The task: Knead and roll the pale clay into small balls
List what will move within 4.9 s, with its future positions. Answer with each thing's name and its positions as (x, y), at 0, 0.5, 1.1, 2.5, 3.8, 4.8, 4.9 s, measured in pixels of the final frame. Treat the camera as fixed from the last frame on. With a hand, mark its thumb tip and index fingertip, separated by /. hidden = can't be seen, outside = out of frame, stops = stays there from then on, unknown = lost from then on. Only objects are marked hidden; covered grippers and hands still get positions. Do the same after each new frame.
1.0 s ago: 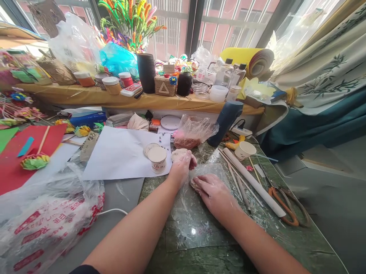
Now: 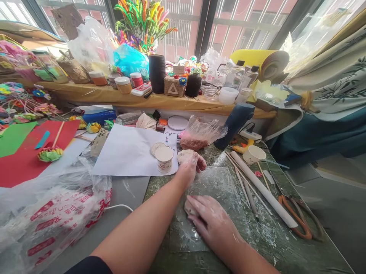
small pale clay ball: (189, 207) (233, 175) (222, 167) (216, 182) (218, 175) (220, 182) (217, 180)
left hand: (197, 152)/(205, 167) (198, 150)/(205, 166) (213, 166)/(213, 163) (223, 171)/(227, 180) (223, 175)/(221, 165) (220, 167)/(228, 176) (220, 169)/(224, 174)
right hand: (194, 221)/(186, 207) (240, 163)/(223, 166) (237, 159)/(220, 167) (216, 174)/(210, 191) (229, 163)/(214, 179) (215, 171)/(213, 188) (221, 168)/(208, 183)

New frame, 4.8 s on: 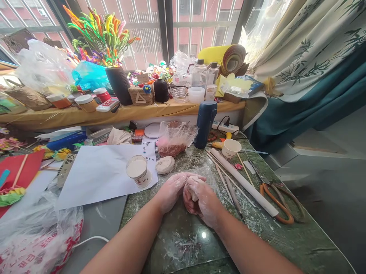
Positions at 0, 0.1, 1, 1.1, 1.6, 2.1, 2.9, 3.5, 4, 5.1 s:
small pale clay ball: (193, 190) (191, 189) (192, 191) (192, 192) (199, 193) (204, 189) (213, 183) (180, 187) (165, 178) (188, 182)
left hand: (189, 175)/(202, 181) (191, 176)/(200, 179) (173, 170)/(185, 164) (171, 167)/(183, 164) (173, 165)/(182, 166) (171, 167)/(176, 186) (203, 198)/(207, 174) (191, 186)/(194, 178) (155, 159)/(162, 172) (196, 190)/(196, 170)
right hand: (187, 179)/(188, 198) (192, 175)/(183, 193) (187, 186)/(180, 176) (186, 186)/(180, 179) (191, 172)/(200, 193) (192, 174)/(171, 193) (222, 160)/(215, 173) (200, 169)/(177, 176) (193, 186)/(181, 173) (194, 175)/(183, 194)

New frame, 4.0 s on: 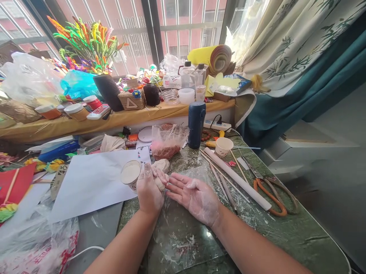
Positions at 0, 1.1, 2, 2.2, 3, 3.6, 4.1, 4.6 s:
small pale clay ball: (158, 183) (181, 184) (192, 180) (203, 182) (202, 187) (200, 190) (177, 173) (182, 180)
left hand: (147, 164)/(155, 177) (189, 191)/(188, 172) (202, 205)/(194, 175) (191, 190)/(188, 169) (165, 173)/(173, 181) (180, 181)/(184, 171) (185, 180)/(176, 165) (187, 185)/(185, 171)
right hand: (186, 188)/(175, 176) (187, 176)/(177, 196) (198, 164)/(185, 172) (207, 161)/(198, 178) (187, 173)/(163, 178) (206, 161)/(200, 180) (201, 164)/(187, 161) (204, 167)/(193, 163)

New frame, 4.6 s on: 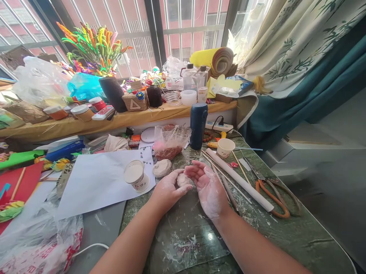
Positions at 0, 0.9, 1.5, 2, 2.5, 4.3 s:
small pale clay ball: (184, 180) (186, 198) (186, 198) (185, 187) (190, 186) (171, 175)
left hand: (189, 185)/(187, 172) (185, 184)/(196, 174) (200, 217)/(197, 183) (195, 194)/(196, 180) (193, 194)/(195, 176) (181, 174)/(177, 164)
right hand: (205, 167)/(195, 163) (183, 186)/(179, 202) (179, 182)/(183, 198) (191, 170)/(184, 194) (196, 167)/(183, 190) (193, 177)/(188, 166)

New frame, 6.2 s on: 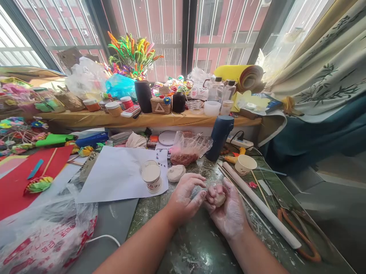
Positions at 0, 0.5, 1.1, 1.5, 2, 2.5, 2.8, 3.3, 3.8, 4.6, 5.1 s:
small pale clay ball: (218, 196) (236, 180) (182, 179) (204, 178) (196, 189) (193, 208) (192, 198) (205, 193) (194, 190) (184, 200) (182, 218)
left hand: (205, 194)/(208, 190) (195, 179)/(196, 179) (183, 167)/(184, 178) (193, 181)/(201, 173) (176, 166)/(185, 173) (180, 168)/(186, 174) (181, 168)/(187, 175) (186, 170)/(188, 176) (185, 171)/(186, 175) (171, 167)/(179, 173) (170, 166)/(178, 173)
right hand: (222, 178)/(220, 193) (242, 177)/(241, 177) (208, 187)/(207, 179) (205, 185)/(206, 173) (197, 194)/(191, 183) (196, 212)/(189, 200) (194, 204)/(187, 194) (204, 201)/(200, 188) (197, 195)/(191, 182) (186, 205)/(177, 193) (188, 221)/(176, 208)

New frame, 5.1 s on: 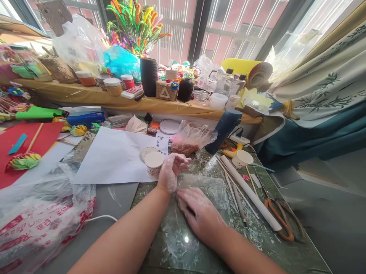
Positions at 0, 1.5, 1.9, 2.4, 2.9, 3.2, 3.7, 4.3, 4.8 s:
small pale clay ball: (182, 202) (191, 242) (208, 229) (216, 205) (203, 223) (208, 194) (212, 177) (211, 178) (208, 175)
left hand: (175, 154)/(182, 161) (204, 172)/(202, 180) (204, 174)/(203, 181) (203, 174)/(202, 180) (202, 171)/(201, 177) (201, 171)/(200, 177) (199, 168)/(200, 170) (211, 182)/(213, 172) (194, 162)/(197, 164)
right hand: (187, 206)/(177, 194) (195, 250)/(187, 240) (211, 235)/(204, 224) (214, 212)/(210, 203) (204, 226)/(199, 220) (205, 199)/(202, 194) (218, 167)/(212, 169) (217, 166)/(208, 172) (216, 169)/(206, 166)

